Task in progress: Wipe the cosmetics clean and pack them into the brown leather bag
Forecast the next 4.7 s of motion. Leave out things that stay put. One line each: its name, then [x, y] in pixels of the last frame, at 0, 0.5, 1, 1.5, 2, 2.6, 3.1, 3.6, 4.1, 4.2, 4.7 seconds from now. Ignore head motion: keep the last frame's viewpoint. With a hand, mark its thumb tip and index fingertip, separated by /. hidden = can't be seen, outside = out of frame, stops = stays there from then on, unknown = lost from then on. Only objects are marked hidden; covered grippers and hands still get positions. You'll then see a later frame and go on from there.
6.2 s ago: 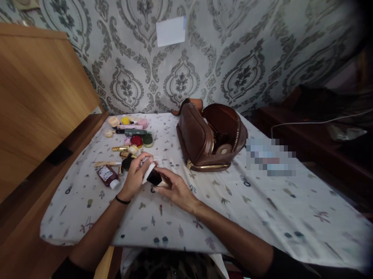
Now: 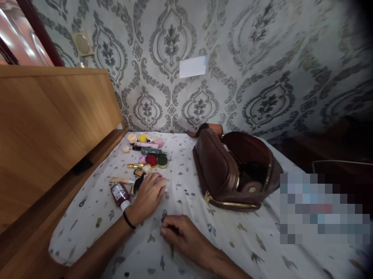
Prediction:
white wipe: [157, 178] [151, 180] [153, 190] [153, 190] [153, 192] [162, 195] [160, 187] [157, 181] [151, 178] [150, 181] [152, 186]
dark red bottle with white cap: [121, 195] [121, 195] [122, 201] [125, 196] [170, 199] [168, 209] [163, 200] [174, 195] [162, 194] [163, 194] [166, 197]
left hand: [165, 187]/[168, 186] [158, 198]/[164, 193] [114, 203]/[131, 193] [131, 205]/[132, 190] [150, 197]/[151, 187] [157, 193]/[160, 194] unknown
right hand: [162, 230]/[169, 240] [156, 214]/[160, 221] [157, 215]/[161, 223] [156, 221]/[155, 210] [163, 216]/[162, 199] [157, 226]/[160, 202] [159, 223]/[158, 204] [167, 207]/[175, 195] [170, 204]/[167, 199] [168, 205]/[168, 199] [169, 211]/[168, 193]

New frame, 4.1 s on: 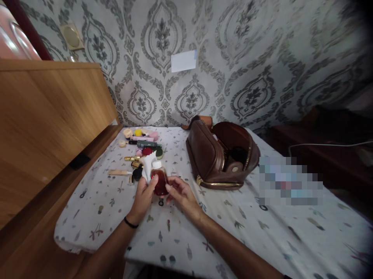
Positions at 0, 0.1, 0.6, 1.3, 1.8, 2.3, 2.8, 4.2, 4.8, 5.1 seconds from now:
white wipe: [148, 165] [148, 168] [149, 172] [166, 172] [165, 185] [156, 174] [172, 194] [171, 191] [169, 187] [172, 194]
dark red bottle with white cap: [159, 180] [160, 180] [163, 183] [170, 186] [168, 178] [164, 184] [169, 178] [175, 180] [177, 181] [179, 177]
left hand: [157, 175]/[158, 178] [158, 175]/[159, 178] [158, 179]/[159, 169] [162, 185]/[165, 171] [167, 187]/[166, 188] [159, 174]/[157, 174] [171, 198]/[173, 194] [174, 193]/[171, 193] [171, 188]/[169, 188] [175, 195]/[173, 196]
right hand: [166, 185]/[164, 183] [165, 186]/[164, 183] [165, 190]/[164, 177] [173, 177]/[165, 175] [173, 177]/[166, 173] [169, 181]/[162, 175] [175, 176]/[171, 175] [177, 175]/[169, 182] [181, 171]/[169, 175] [179, 174]/[171, 175]

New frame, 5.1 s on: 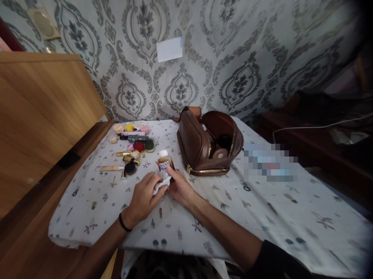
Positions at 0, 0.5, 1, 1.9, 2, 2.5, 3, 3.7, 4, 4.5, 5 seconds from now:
white wipe: [161, 184] [156, 173] [152, 172] [159, 180] [159, 182] [155, 194] [156, 193] [144, 178] [147, 181] [152, 168] [158, 178]
dark red bottle with white cap: [166, 167] [167, 170] [165, 176] [168, 169] [168, 169] [167, 171] [170, 168] [152, 171] [160, 171] [160, 177] [159, 167]
left hand: [164, 184]/[163, 185] [161, 174]/[159, 177] [158, 172]/[157, 173] [164, 177]/[162, 176] [163, 175]/[161, 183] [162, 174]/[162, 186] [164, 176]/[160, 184] [158, 181]/[155, 175] [158, 183]/[155, 185] [157, 178]/[155, 164] [155, 186]/[161, 174]
right hand: [167, 163]/[161, 166] [169, 161]/[163, 165] [167, 163]/[160, 171] [172, 158]/[162, 164] [170, 160]/[162, 162] [160, 171]/[165, 162] [162, 170]/[166, 163] [156, 176]/[154, 164] [155, 178]/[158, 169] [164, 167]/[154, 170] [163, 169]/[161, 166]

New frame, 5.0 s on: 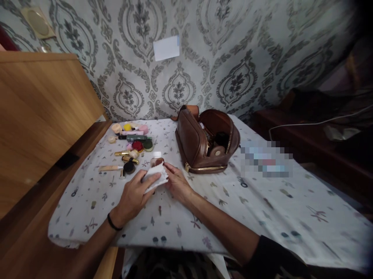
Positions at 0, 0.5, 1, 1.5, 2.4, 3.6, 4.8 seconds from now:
white wipe: [157, 177] [152, 182] [139, 184] stops
dark red bottle with white cap: [157, 166] [158, 165] [158, 169] [165, 172] [218, 116] [225, 141] [225, 146]
left hand: [154, 185]/[160, 173] [151, 186]/[156, 180] [143, 169]/[145, 159] [156, 162]/[158, 157] [215, 103]/[209, 107] [226, 137]/[221, 137] [223, 145]/[221, 145]
right hand: [161, 167]/[159, 164] [161, 166]/[162, 163] [163, 165]/[158, 162] [167, 160]/[156, 172] [218, 155]/[218, 159] [231, 164]/[221, 158] [230, 165]/[221, 156]

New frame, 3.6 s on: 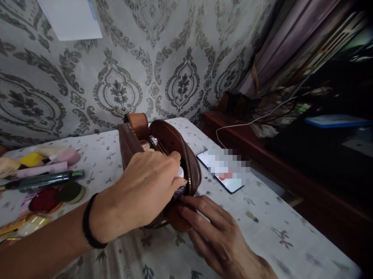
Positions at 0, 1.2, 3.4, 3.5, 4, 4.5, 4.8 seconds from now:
left hand: [180, 174]/[172, 175] [178, 181]/[175, 182] [106, 249]/[113, 250] [109, 245]/[112, 248] [107, 245]/[108, 245] [92, 247]/[93, 256] [82, 243]/[86, 241]
right hand: [193, 223]/[178, 213] [192, 227]/[177, 211] outside outside outside outside outside

